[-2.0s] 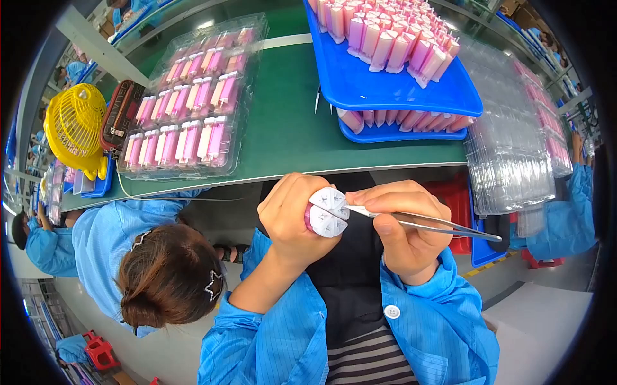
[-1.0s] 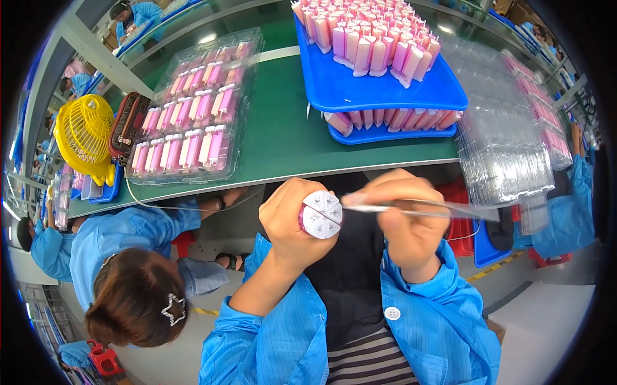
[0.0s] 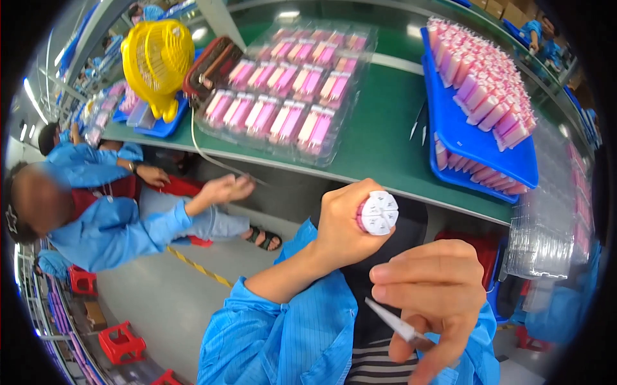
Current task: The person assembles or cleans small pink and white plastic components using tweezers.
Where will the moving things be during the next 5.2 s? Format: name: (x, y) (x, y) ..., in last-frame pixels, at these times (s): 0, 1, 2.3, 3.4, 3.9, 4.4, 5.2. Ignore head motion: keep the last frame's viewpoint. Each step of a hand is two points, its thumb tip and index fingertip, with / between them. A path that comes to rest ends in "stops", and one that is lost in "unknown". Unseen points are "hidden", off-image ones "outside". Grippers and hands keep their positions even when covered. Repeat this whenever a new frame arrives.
white-tipped metal tweezers: (413, 335) (393, 214) (415, 177) (395, 161) (382, 187) (521, 158) (509, 217)
bundle of pink and white plastic components: (377, 213) (282, 167) (345, 26) (360, 38) stops
left hand: (389, 216)/(378, 205) (306, 156)/(292, 146) (359, 38)/(340, 27) (299, 67)/(293, 46) (249, 106)/(244, 86) (478, 127)/(471, 101) (432, 163)/(431, 122)
right hand: (384, 347)/(380, 342) (371, 237)/(380, 175) (391, 176)/(388, 153) (378, 161)/(382, 136) (362, 187)/(367, 155) (501, 143)/(524, 138) (490, 208)/(504, 200)

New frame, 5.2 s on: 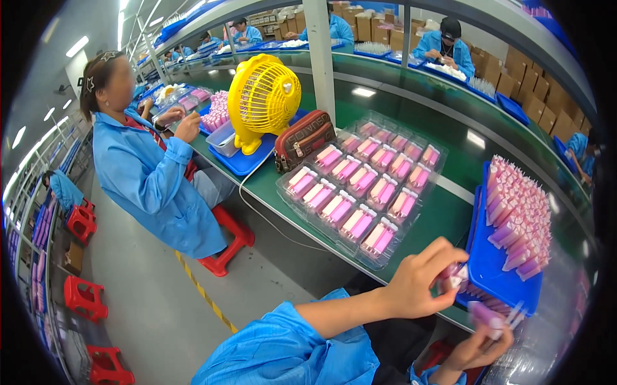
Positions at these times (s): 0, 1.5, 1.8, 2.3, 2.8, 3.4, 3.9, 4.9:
white-tipped metal tweezers: (501, 332) (438, 308) (437, 322) (463, 315) (464, 311) (448, 317) stops
bundle of pink and white plastic components: (455, 278) (419, 291) (415, 303) (401, 297) (403, 311) (400, 315) (399, 318) (398, 323)
left hand: (455, 284)/(465, 255) (424, 304)/(423, 274) (422, 315)/(439, 303) (416, 302)/(414, 291) (407, 327)/(412, 312) (404, 330)/(411, 315) (400, 333)/(408, 319) (393, 338)/(408, 326)
right hand: (488, 323)/(501, 318) (409, 307)/(436, 295) (410, 322)/(432, 306) (458, 306)/(452, 295) (446, 319)/(443, 304) (412, 324)/(416, 316) stops

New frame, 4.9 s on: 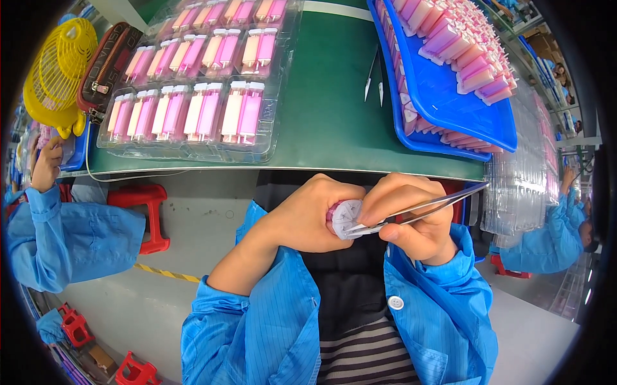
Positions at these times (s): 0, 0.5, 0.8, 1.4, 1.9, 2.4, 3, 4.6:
white-tipped metal tweezers: (418, 209) (416, 215) (422, 207) (414, 207) (413, 208) (417, 212) (413, 199) (426, 196)
left hand: (352, 241)/(363, 218) (350, 245)/(365, 221) (349, 251)/(361, 229) (352, 259)/(360, 240) (354, 261)/(359, 241) (354, 255)/(357, 237) (352, 250)/(353, 232) (354, 234)/(358, 218)
right hand: (370, 239)/(368, 221) (363, 242)/(364, 225) (375, 232)/(369, 216) (371, 237)/(366, 223) (370, 235)/(366, 222) (365, 236)/(366, 223) (373, 221)/(366, 207) (386, 210)/(380, 198)

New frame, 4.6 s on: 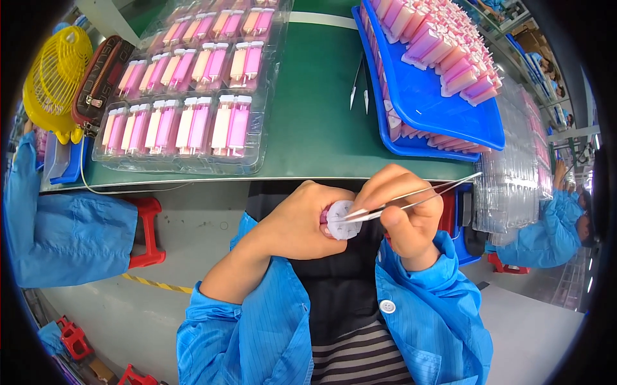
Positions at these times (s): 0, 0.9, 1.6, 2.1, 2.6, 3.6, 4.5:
white-tipped metal tweezers: (411, 199) (406, 196) (424, 219) (411, 210) (408, 203) (405, 203) (406, 225)
bundle of pink and white plastic components: (341, 219) (342, 220) (333, 195) stops
left hand: (344, 240)/(347, 224) (343, 241)/(349, 224) (350, 187)/(336, 183) (352, 190)/(337, 184) (362, 196)/(344, 186) (353, 194)/(337, 185) (343, 195)/(332, 188)
right hand: (372, 214)/(365, 203) (366, 210)/(360, 202) (396, 228)/(386, 206) (370, 211)/(366, 194) (375, 207)/(366, 192) (372, 207)/(362, 194) (340, 214)/(350, 203)

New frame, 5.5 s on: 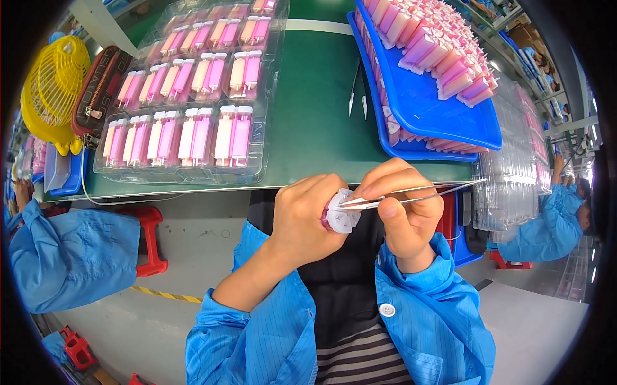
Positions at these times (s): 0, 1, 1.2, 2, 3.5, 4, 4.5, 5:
white-tipped metal tweezers: (413, 195) (403, 230) (412, 199) (409, 200) (416, 199) (413, 217) (407, 192) (404, 184)
bundle of pink and white plastic components: (341, 211) (334, 207) (335, 201) (333, 203) (330, 213) (332, 210) (321, 200) (322, 203)
left hand: (355, 208)/(342, 198) (343, 202)/(333, 195) (347, 189)/(334, 183) (344, 187)/(331, 184) (346, 203)/(340, 195) (344, 196)/(332, 188) (326, 165)/(318, 167) (322, 166)/(315, 169)
right hand: (370, 202)/(365, 192) (344, 222)/(351, 206) (366, 205)/(366, 189) (362, 196)/(362, 188) (362, 195)/(363, 188) (351, 198)/(356, 190) (367, 192)/(362, 176) (368, 182)/(359, 174)

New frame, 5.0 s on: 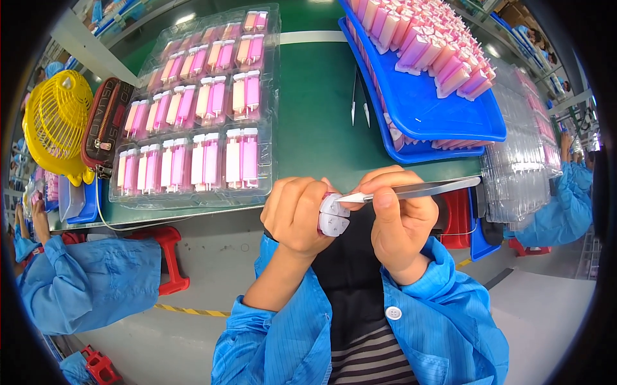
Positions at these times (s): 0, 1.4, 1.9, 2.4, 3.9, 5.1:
white-tipped metal tweezers: (409, 192) (417, 220) (421, 204) (423, 203) (427, 190) (423, 203)
left hand: (330, 179)/(323, 183) (343, 192)/(329, 192) (346, 204)/(340, 198) (353, 200)/(340, 196) (350, 203)/(338, 198) (354, 207)/(341, 203)
right hand: (374, 193)/(365, 186) (357, 211)/(363, 203) (375, 208)/(372, 194) (378, 203)/(376, 196) (376, 202)/(375, 194) (370, 210)/(369, 199)

